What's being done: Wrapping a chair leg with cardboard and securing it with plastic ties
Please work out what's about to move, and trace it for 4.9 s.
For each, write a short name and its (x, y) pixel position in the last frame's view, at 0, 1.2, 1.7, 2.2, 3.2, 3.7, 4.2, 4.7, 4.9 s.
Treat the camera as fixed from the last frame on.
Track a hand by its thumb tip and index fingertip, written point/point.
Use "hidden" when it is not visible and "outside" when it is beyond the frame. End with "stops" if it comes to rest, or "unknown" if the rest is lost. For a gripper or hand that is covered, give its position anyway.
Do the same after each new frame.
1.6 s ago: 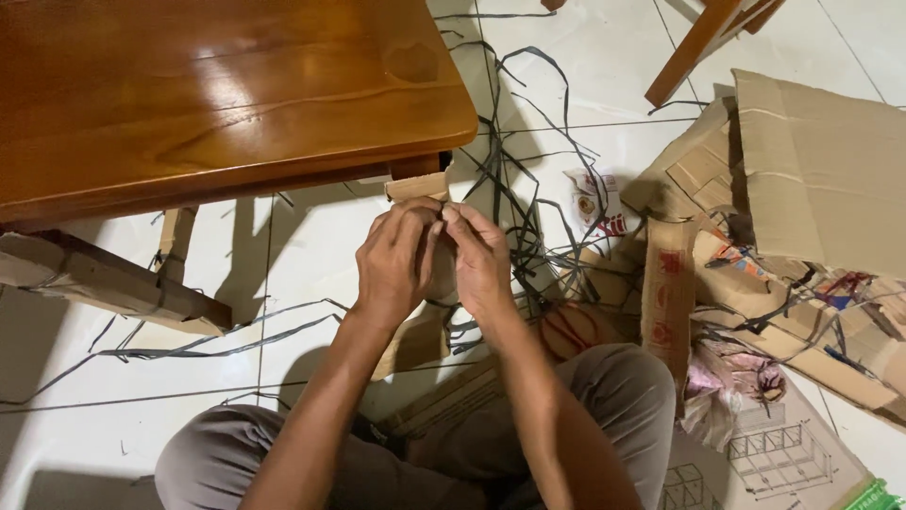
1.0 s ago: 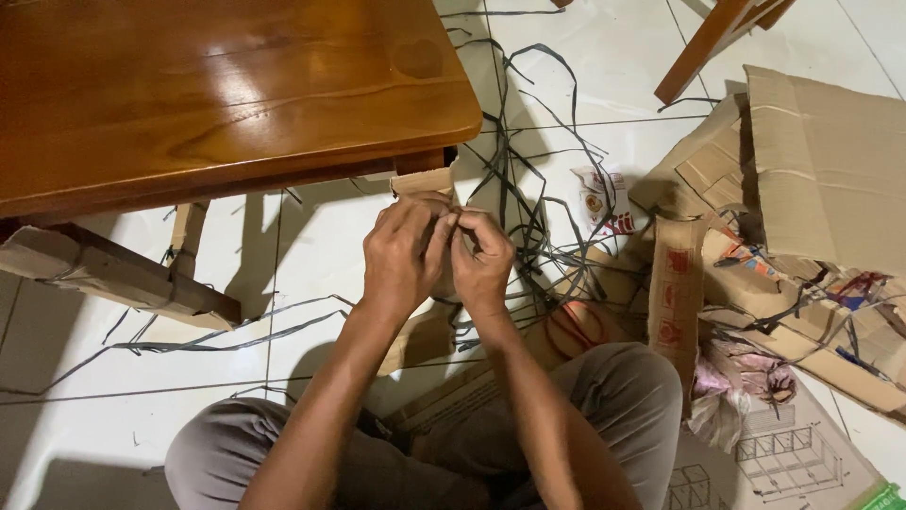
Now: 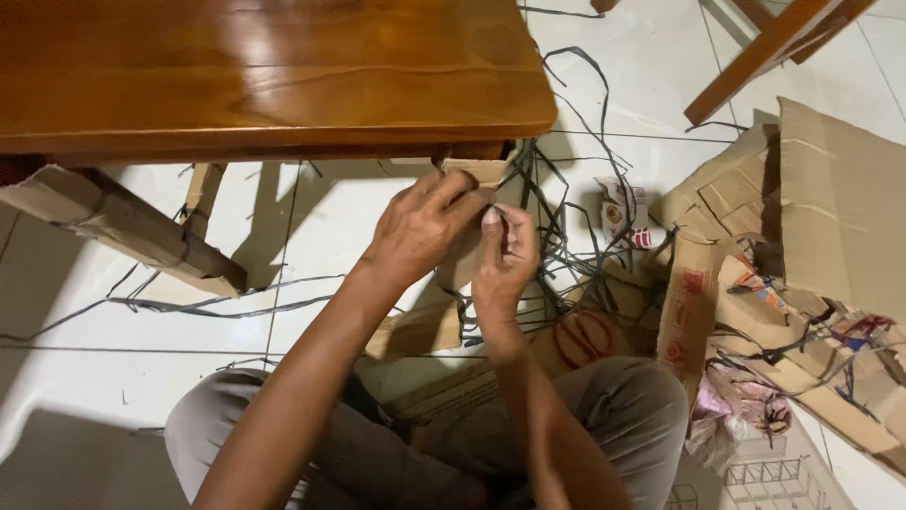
brown cardboard sleeve: (470, 227) (469, 234) (468, 234) (468, 232) (459, 185) stops
left hand: (477, 199)/(481, 202) (481, 201)/(481, 201) (480, 201)/(483, 196) (470, 211)/(477, 207) (482, 218)/(478, 224) (486, 209)/(480, 224) (482, 214)/(479, 219) (486, 215)/(482, 227) (474, 220)/(472, 230)
right hand: (491, 215)/(492, 208) (499, 202)/(515, 195) (493, 208)/(498, 201) (506, 206)/(505, 207) (485, 186)/(488, 189) stops

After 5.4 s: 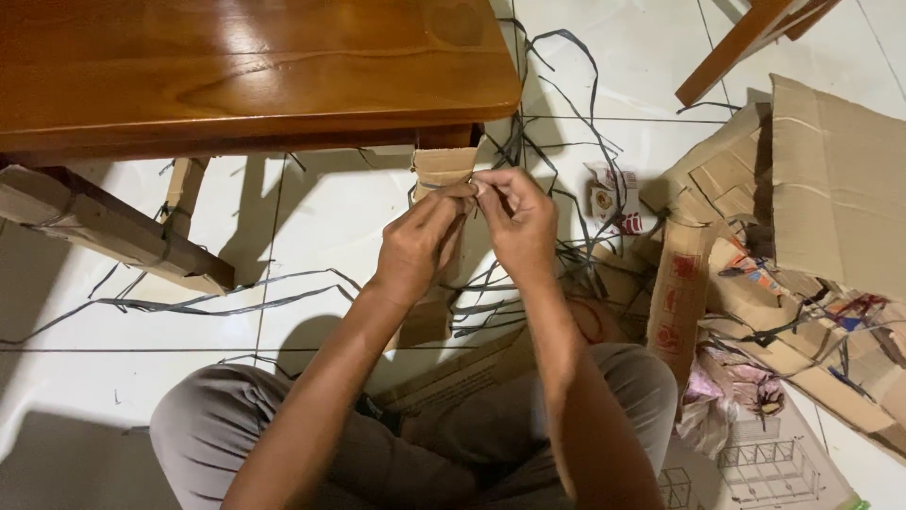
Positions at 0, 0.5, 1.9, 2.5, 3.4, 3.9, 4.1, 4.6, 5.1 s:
black plastic tie: (470, 184) (463, 188) (491, 190) (493, 189) (487, 187) stops
brown cardboard sleeve: (443, 173) (449, 176) (451, 167) (451, 168) (456, 226) stops
left hand: (462, 208)/(465, 215) (467, 217)/(471, 219) (486, 190)/(490, 189) (488, 192)/(491, 188) (469, 179)/(481, 181) (467, 183)/(475, 185) stops
right hand: (482, 189)/(478, 177) (485, 187)/(480, 183) (490, 196)/(480, 195) (489, 195)/(480, 197) (494, 196)/(484, 201) (492, 194)/(492, 195) (492, 190)/(498, 188) (492, 191)/(489, 187) (481, 201)/(478, 192)

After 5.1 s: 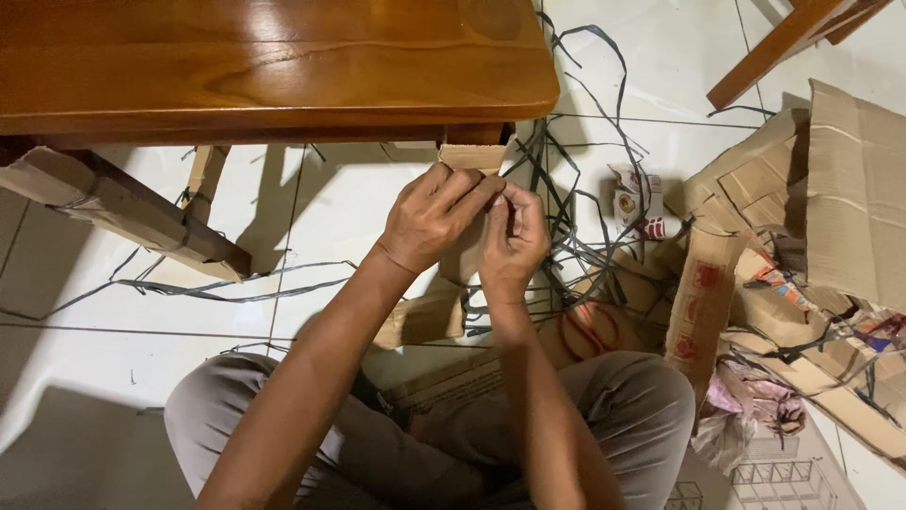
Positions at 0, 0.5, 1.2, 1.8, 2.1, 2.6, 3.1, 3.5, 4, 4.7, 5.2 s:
black plastic tie: (503, 183) (494, 186) stops
brown cardboard sleeve: (470, 231) (470, 225) (468, 224) (472, 223) (474, 227) (470, 220) (462, 170) stops
left hand: (481, 182)/(499, 180) (465, 198)/(483, 196) (474, 194)/(485, 187) (473, 182)/(477, 187) (477, 186)/(477, 188) (474, 189)/(471, 197) (476, 188)/(474, 188) stops
right hand: (498, 199)/(496, 190) (496, 195)/(497, 185) (493, 193)/(493, 186) (490, 196)/(492, 190) (491, 197)/(492, 192) (489, 196)/(491, 190) (490, 200)/(492, 192) (492, 185)/(506, 184) (503, 180)/(514, 181) (502, 191)/(492, 188) (499, 182)/(488, 190)

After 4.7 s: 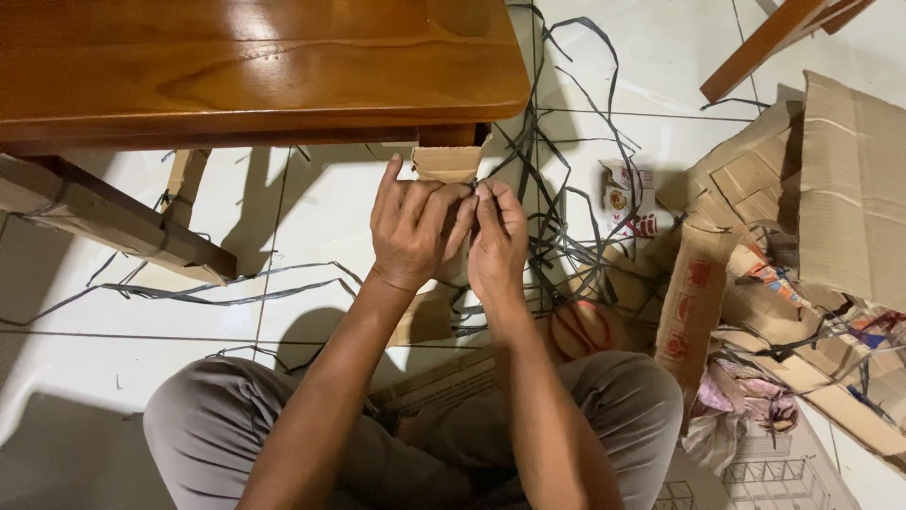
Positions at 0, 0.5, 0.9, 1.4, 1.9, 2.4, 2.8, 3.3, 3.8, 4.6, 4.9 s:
brown cardboard sleeve: (446, 167) (450, 170) (451, 169) (451, 168) (452, 169) (449, 201) (453, 200) (449, 200) (456, 212) stops
left hand: (468, 192)/(461, 187) (466, 188)/(461, 190) (462, 187)/(460, 191) (471, 192)/(466, 202) (482, 187)/(481, 183) (432, 232)/(410, 200) (487, 238)/(426, 178) (482, 229)/(454, 196) (479, 286)/(433, 253) (477, 303)/(465, 293) (492, 317)/(486, 306)
right hand: (491, 191)/(482, 188) (487, 182)/(476, 190) (493, 180)/(478, 196) (502, 187)/(486, 199) (504, 194)/(489, 203) (445, 234)/(480, 195) (430, 231)/(476, 183) (443, 242)/(469, 202) (488, 278)/(492, 254) (513, 252)/(509, 232) (516, 270)/(510, 238)

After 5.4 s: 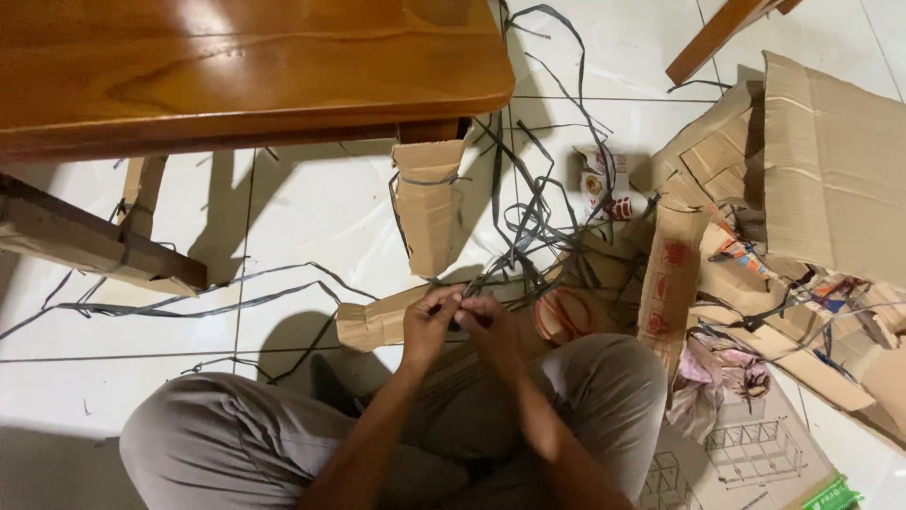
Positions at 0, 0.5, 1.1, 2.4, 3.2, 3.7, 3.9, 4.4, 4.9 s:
black plastic tie: (466, 293) (461, 305) (467, 303) (409, 229) (404, 217) (413, 257) (419, 257) (427, 242) (426, 246)
left hand: (459, 298)/(461, 290) (452, 312)/(452, 309) (467, 321)/(462, 298) (443, 230)/(418, 180) (391, 202)/(388, 184) (385, 252)/(388, 236) (419, 265)/(418, 251) (425, 251)/(428, 245) (430, 241)/(430, 251)
right hand: (453, 316)/(461, 309) (486, 304)/(471, 291) (479, 294)/(481, 293) (405, 225)/(440, 202) (408, 235)/(434, 198) (414, 229)/(445, 199) (416, 231)/(451, 205) (420, 239)/(446, 247) (436, 262)/(424, 261)

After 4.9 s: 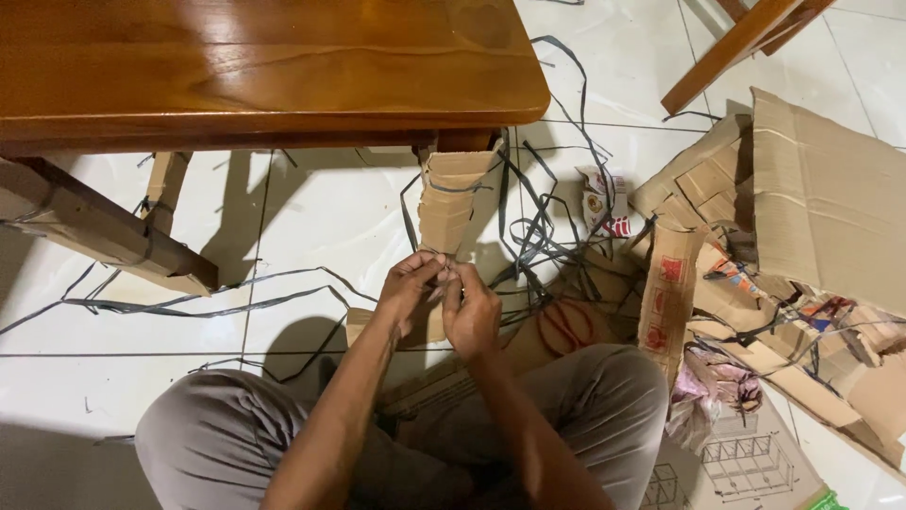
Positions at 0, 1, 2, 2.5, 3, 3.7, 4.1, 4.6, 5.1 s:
left hand: (445, 255)/(444, 264) (445, 282)/(443, 279) (436, 275)/(436, 274) (431, 263)/(429, 263) (431, 263)/(431, 257) (436, 263)/(442, 274) (419, 237)/(427, 252) (395, 233)/(413, 244) (397, 220)/(410, 230)
right hand: (455, 275)/(443, 274) (436, 259)/(437, 254) (450, 270)/(444, 254) (452, 268)/(446, 264) (450, 267)/(442, 262) (451, 274)/(453, 263) (471, 251)/(476, 251) (458, 269)/(449, 257) (458, 266)/(452, 272)

